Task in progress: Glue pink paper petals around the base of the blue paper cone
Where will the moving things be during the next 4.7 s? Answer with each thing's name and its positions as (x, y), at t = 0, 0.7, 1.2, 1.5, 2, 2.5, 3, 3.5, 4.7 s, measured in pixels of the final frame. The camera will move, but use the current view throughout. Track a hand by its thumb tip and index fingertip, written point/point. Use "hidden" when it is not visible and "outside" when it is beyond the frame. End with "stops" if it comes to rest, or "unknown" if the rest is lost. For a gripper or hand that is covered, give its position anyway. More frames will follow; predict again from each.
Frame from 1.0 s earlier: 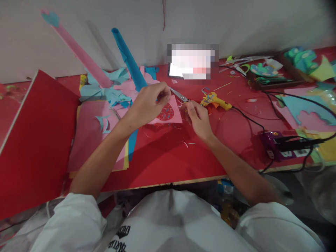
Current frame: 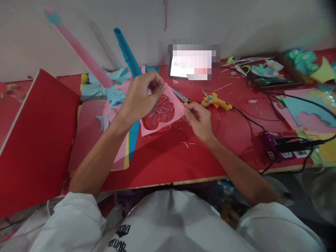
pink paper offcut with flower-shaped hole: (167, 114) (169, 114) (168, 113) (167, 114) (164, 117) (162, 122) (161, 126) (161, 125) (164, 130)
left hand: (168, 85)/(162, 91) (167, 85)/(162, 91) (168, 85)/(163, 91) (159, 95)/(157, 98) (145, 122)/(140, 119) (142, 117)/(140, 113) (148, 120)/(146, 110) (151, 116)/(143, 112) (159, 122)/(146, 121)
right hand: (184, 109)/(185, 116) (184, 110)/(188, 117) (184, 109)/(184, 105) (183, 109)/(185, 113) (179, 112)/(188, 115) (177, 118)/(178, 122) (167, 125)/(169, 118) (168, 125)/(173, 125) (169, 125)/(178, 128)

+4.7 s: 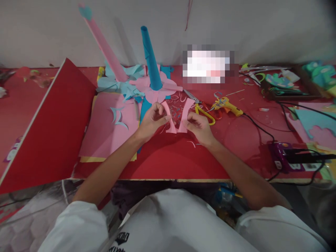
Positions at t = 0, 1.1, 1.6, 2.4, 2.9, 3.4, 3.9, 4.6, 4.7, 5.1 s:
left hand: (173, 117)/(159, 116) (178, 120)/(166, 120) (179, 120)/(165, 119) (179, 121)/(165, 119) (178, 121)/(165, 119) (180, 126)/(168, 123) (182, 128)/(172, 125) stops
right hand: (182, 122)/(189, 127) (177, 123)/(183, 129) (175, 125)/(182, 129) (174, 126)/(183, 129) (175, 125)/(183, 129) (180, 119)/(183, 116) (181, 118)/(183, 119) stops

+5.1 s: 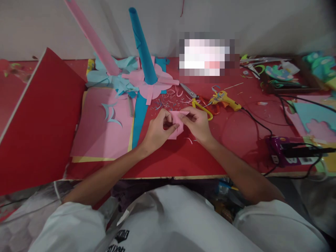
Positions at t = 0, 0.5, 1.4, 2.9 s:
pink paper offcut with flower-shaped hole: (177, 122) (178, 122) (180, 122) (175, 116)
left hand: (180, 125)/(167, 123) (181, 125)/(169, 121) (181, 125)/(173, 130) (177, 119)/(167, 125)
right hand: (177, 114)/(178, 116) (178, 113)/(179, 116) (181, 112)/(182, 115) (226, 102)/(233, 101)

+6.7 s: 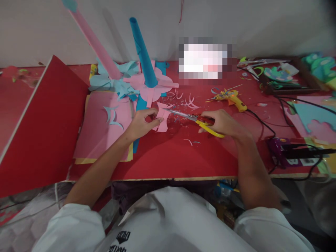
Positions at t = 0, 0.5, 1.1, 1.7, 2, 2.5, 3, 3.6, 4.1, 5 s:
pink paper offcut with flower-shaped hole: (162, 117) (163, 118) (163, 119) (165, 120) (166, 121) (172, 123) (173, 123) (174, 121) (172, 122) (168, 125)
scissors with yellow and red handles: (194, 119) (195, 119) (195, 120) (196, 112) (193, 108) stops
left hand: (163, 119)/(151, 122) (164, 120)/(152, 123) (163, 120)/(153, 123) (163, 120)/(153, 123) (165, 120)/(155, 123) (175, 123)/(165, 126) (176, 123)/(163, 127) (175, 120)/(165, 126) (159, 109)/(165, 120) (153, 116)/(158, 109)
right hand: (194, 131)/(204, 125) (194, 131)/(200, 125) (193, 130)/(204, 126) (195, 121)/(205, 120) (198, 116)/(200, 112) (183, 121)/(181, 118) (190, 115)/(185, 109) (176, 127)/(180, 128) (185, 117)/(183, 120) (185, 79)/(180, 79)

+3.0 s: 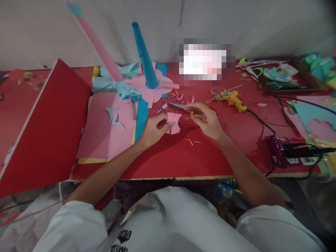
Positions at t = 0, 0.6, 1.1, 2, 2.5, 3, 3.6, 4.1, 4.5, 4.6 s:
pink paper offcut with flower-shaped hole: (174, 123) (175, 121) (173, 122) (169, 125) (172, 123) (152, 110) (156, 107) stops
small round pink paper piece: hidden hidden hidden (183, 80) (197, 97) (193, 100) (198, 104) (177, 113) (173, 116) (173, 115)
left hand: (176, 123)/(164, 127) (176, 120)/(166, 126) (160, 110)/(166, 120) (154, 117)/(159, 110) (156, 132)/(150, 131) (133, 99)/(131, 96) (169, 121)/(175, 114) (174, 116)/(173, 116) (173, 114)/(170, 117) (175, 116)/(171, 117)
right hand: (190, 116)/(185, 109) (177, 127)/(180, 128) (186, 117)/(184, 120) (185, 80)/(180, 80) (198, 96)/(197, 94) (194, 99)/(199, 96) (198, 98)/(197, 98) (180, 112)/(185, 111) (172, 118)/(176, 116) (173, 118)/(177, 117)

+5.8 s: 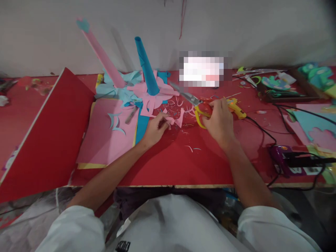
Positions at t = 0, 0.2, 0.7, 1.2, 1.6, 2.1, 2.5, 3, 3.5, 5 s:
scissors with yellow and red handles: (196, 103) (200, 107) (195, 113) (192, 118) stops
small round pink paper piece: (169, 120) (170, 121) (172, 72) (183, 83) (183, 84) (183, 85) (183, 85) (181, 83) (180, 81) (178, 81)
left hand: (172, 121)/(170, 122) (170, 122)/(170, 121) (177, 67)/(173, 79) (192, 76)/(180, 93) (193, 78)/(182, 93) (191, 78)/(179, 96) (191, 78)/(180, 97) (189, 75)/(178, 94) (186, 76)/(175, 93) (184, 79)/(171, 91)
right hand: (202, 112)/(206, 108) (192, 113)/(203, 116) (198, 123)/(183, 128) (191, 126)/(183, 132) (188, 129)/(183, 133) (188, 128)/(183, 134) (188, 128)/(184, 134) (187, 127)/(185, 134) (187, 128)/(186, 134) (189, 128)/(183, 131)

